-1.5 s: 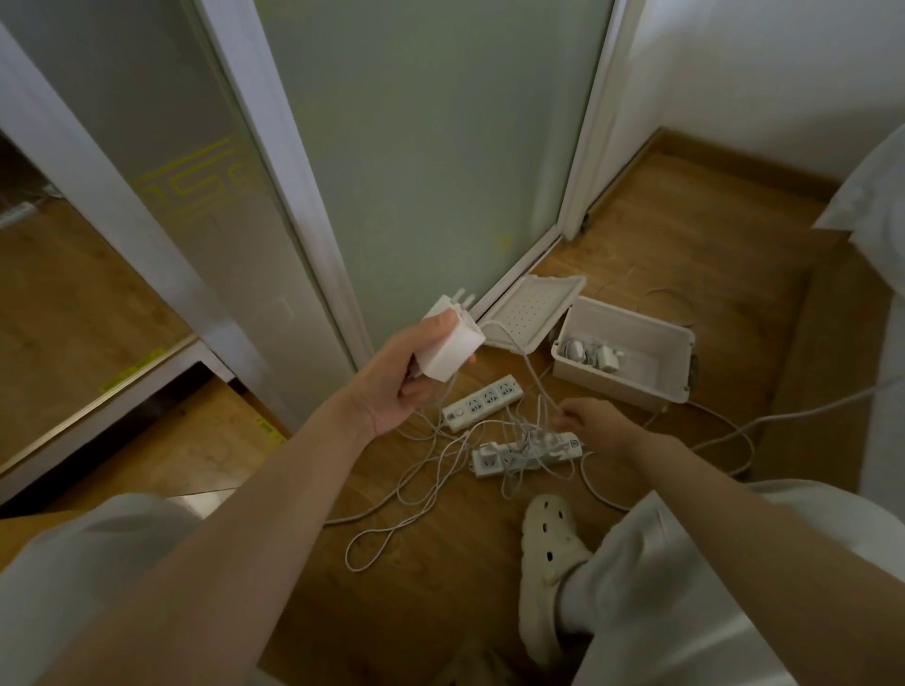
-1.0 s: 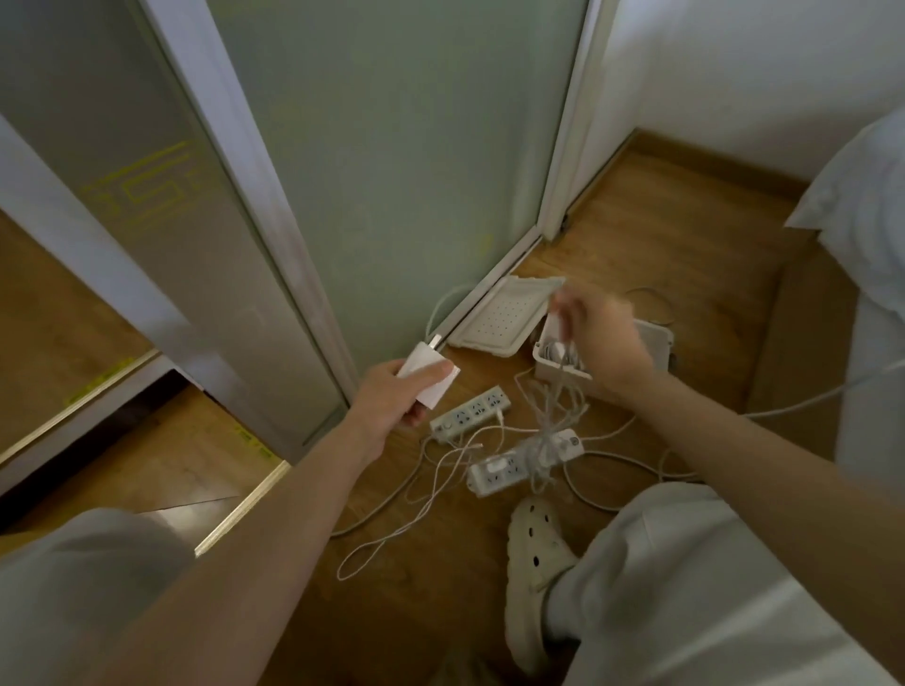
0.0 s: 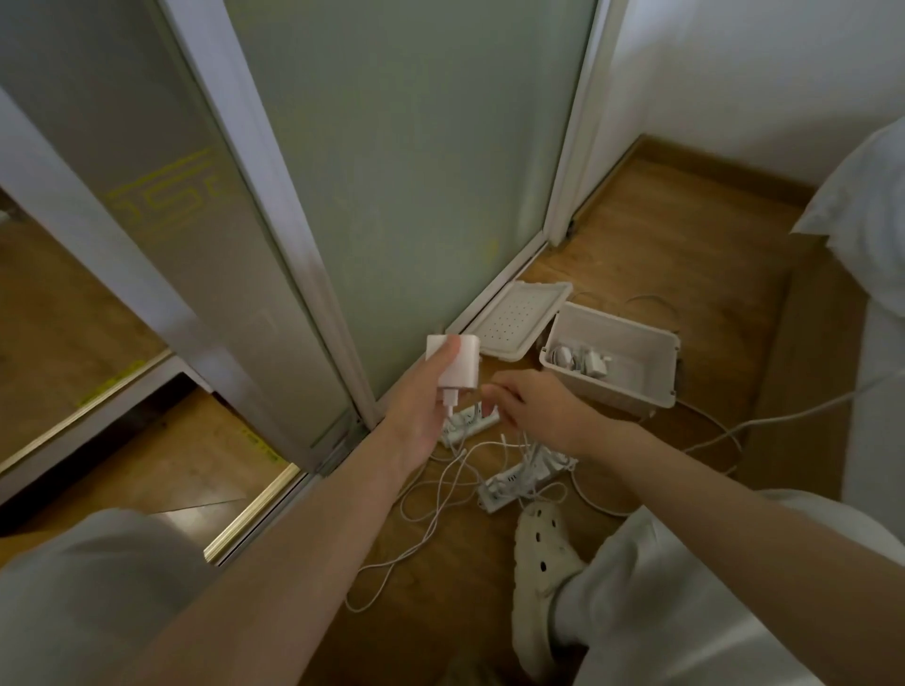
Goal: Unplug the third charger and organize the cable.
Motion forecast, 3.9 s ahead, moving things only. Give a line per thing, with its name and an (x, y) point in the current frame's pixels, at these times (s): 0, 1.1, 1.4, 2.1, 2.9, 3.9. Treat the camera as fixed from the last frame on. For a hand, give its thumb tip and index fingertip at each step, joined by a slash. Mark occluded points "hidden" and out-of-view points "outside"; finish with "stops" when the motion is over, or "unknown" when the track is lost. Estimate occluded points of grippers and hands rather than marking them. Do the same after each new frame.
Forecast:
white charger with cable: (454, 362) (445, 340) (449, 365) (434, 327) (441, 412) (424, 403)
left hand: (458, 337)/(473, 347) (460, 316)/(452, 315) (463, 344)/(462, 344) (430, 301)/(455, 316) (459, 391)/(459, 395) (431, 383)/(442, 401)
right hand: (481, 381)/(487, 413) (565, 364)/(557, 377) (567, 340)/(564, 363) (484, 442)/(475, 439) (491, 456)/(481, 460) (477, 486)/(472, 467)

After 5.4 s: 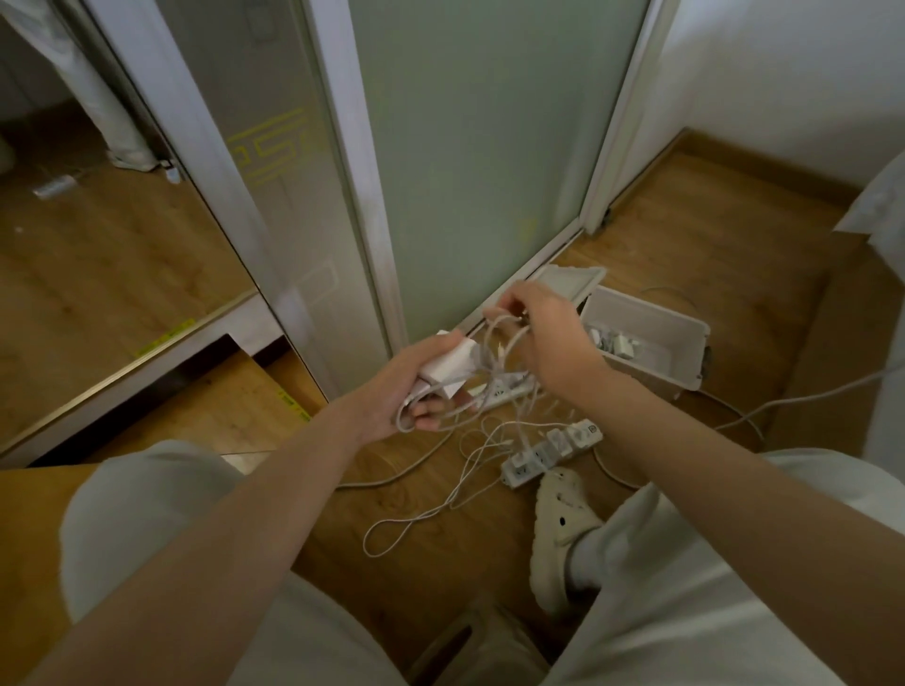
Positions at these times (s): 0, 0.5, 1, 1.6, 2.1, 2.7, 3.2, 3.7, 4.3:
white charger with cable: (451, 365) (385, 331) (409, 293) (421, 360) (409, 326) (418, 328) (411, 399) (419, 361) (439, 351)
left hand: (469, 339)/(477, 387) (401, 306)/(395, 314) (406, 260)/(438, 285) (436, 338)/(448, 354) (403, 296)/(426, 314) (424, 294)/(439, 334) (437, 387)/(426, 401) (419, 343)/(431, 352) (439, 328)/(462, 345)
right hand: (489, 316)/(496, 319) (474, 401)/(476, 396) (406, 387)/(400, 359) (495, 343)/(481, 363) (463, 411)/(481, 370) (430, 424)/(439, 441) (454, 369)/(490, 387) (431, 380)/(428, 393) (452, 418)/(475, 444)

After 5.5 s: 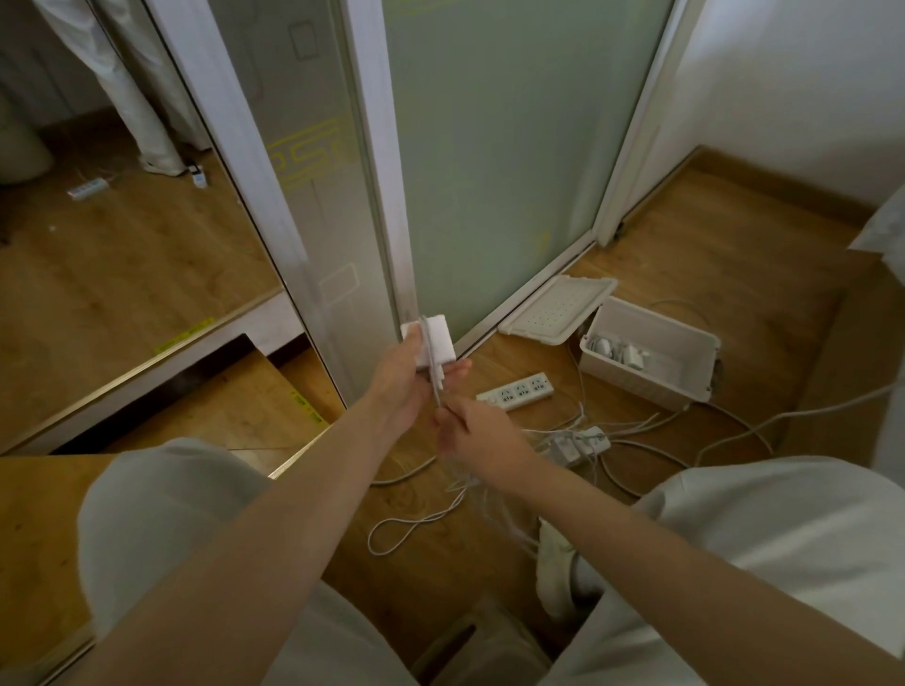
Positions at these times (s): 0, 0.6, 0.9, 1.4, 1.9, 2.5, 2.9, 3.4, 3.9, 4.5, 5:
white charger with cable: (430, 342) (443, 345) (445, 374) (442, 403) (424, 420) (364, 415) (398, 412) (395, 418) (405, 406) (415, 417) (414, 415)
left hand: (420, 326)/(438, 335) (433, 332)/(465, 340) (446, 346)/(474, 365) (454, 378)/(448, 405) (461, 397)/(441, 418) (390, 378)/(365, 406) (431, 379)/(409, 410) (426, 381)/(416, 413) (440, 368)/(434, 402) (457, 380)/(441, 418) (455, 372)/(439, 411)
right hand: (435, 405)/(433, 435) (466, 402)/(471, 403) (477, 382)/(470, 377) (461, 391)/(467, 380) (462, 409)/(467, 359) (543, 405)/(535, 400) (474, 412)/(463, 392) (530, 417)/(520, 405) (496, 417)/(480, 393) (461, 378)/(457, 381) (514, 390)/(510, 388)

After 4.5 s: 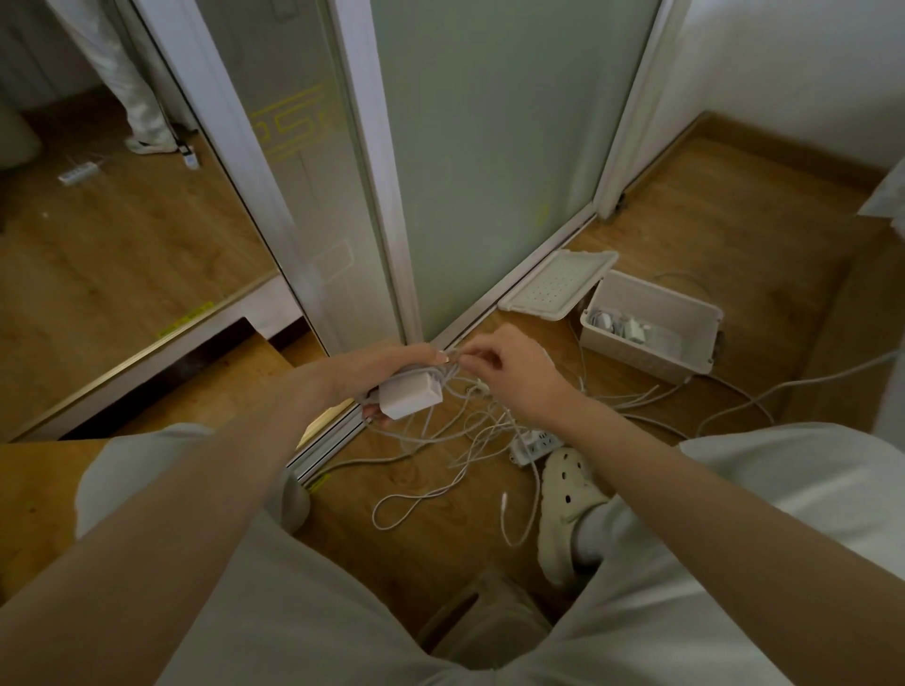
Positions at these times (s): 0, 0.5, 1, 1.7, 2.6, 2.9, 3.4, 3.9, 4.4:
white charger with cable: (410, 392) (410, 390) (393, 384) (405, 366) (421, 398) (416, 401) (421, 401) (443, 404) (434, 410)
left hand: (451, 353)/(436, 392) (449, 345)/(435, 385) (415, 341)/(421, 379) (426, 322)/(434, 367) (451, 355)/(448, 393) (444, 362)/(431, 402) (451, 358)/(443, 381) (471, 359)/(472, 392) (463, 371)/(456, 408)
right hand: (456, 352)/(452, 355) (511, 364)/(506, 362) (491, 349)/(503, 318) (531, 408)/(510, 398) (458, 378)/(463, 400) (483, 373)/(479, 366) (462, 363)/(457, 371) (474, 367)/(464, 375) (470, 377)/(464, 384)

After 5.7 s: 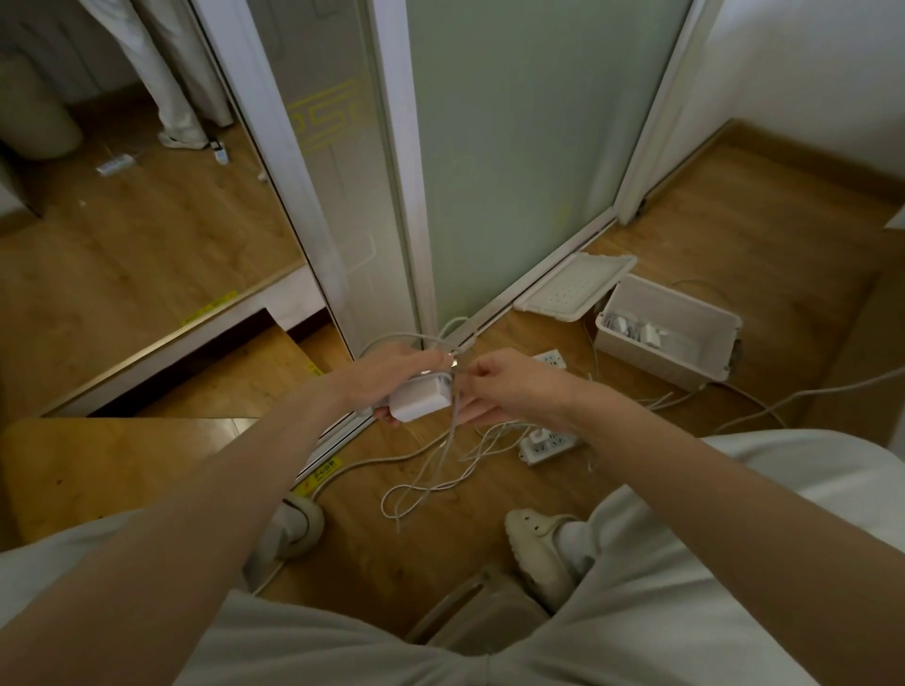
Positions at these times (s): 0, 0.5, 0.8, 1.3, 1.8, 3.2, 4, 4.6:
white charger with cable: (420, 396) (391, 382) (405, 375) (429, 374) (417, 342) (452, 274) (429, 372) (440, 311)
left hand: (460, 358)/(443, 390) (423, 343)/(417, 374) (452, 339)/(432, 373) (470, 332)/(454, 373) (417, 314)/(413, 335) (441, 252)/(467, 257) (453, 367)/(435, 358) (436, 285)/(453, 298)
right hand: (453, 385)/(445, 399) (587, 361)/(592, 351) (562, 404)/(559, 373) (475, 360)/(475, 379) (464, 354)/(446, 354) (463, 338)/(455, 368) (476, 332)/(494, 361) (445, 385)/(438, 385)

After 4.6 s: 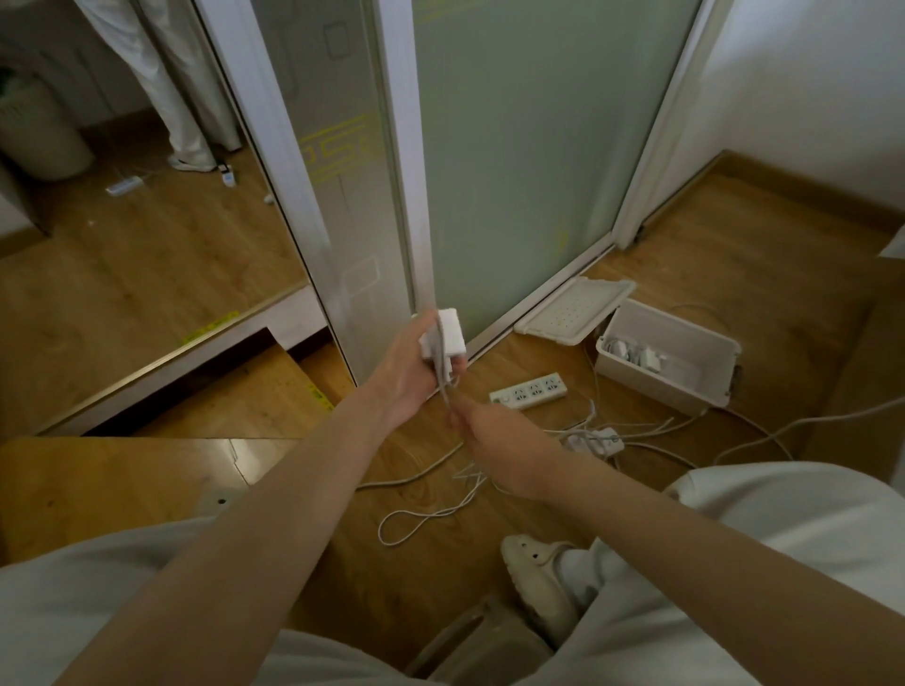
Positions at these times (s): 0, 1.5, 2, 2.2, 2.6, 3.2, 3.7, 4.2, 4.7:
white charger with cable: (444, 338) (459, 375) (443, 400) (439, 415) (435, 411) (454, 386) (454, 348) (445, 402) (422, 402)
left hand: (441, 313)/(457, 325) (438, 349)/(472, 364) (453, 346)/(471, 391) (458, 365)/(462, 410) (457, 369)/(449, 405) (445, 344)/(474, 387) (428, 323)/(462, 339) (459, 352)/(472, 391) (440, 367)/(435, 386)
right hand: (448, 412)/(441, 412) (465, 442)/(445, 428) (487, 425)/(507, 448) (479, 405)/(511, 424) (474, 387)/(498, 411) (474, 402)/(465, 400) (457, 426)/(450, 429) (479, 403)/(499, 415) (464, 370)/(493, 396)

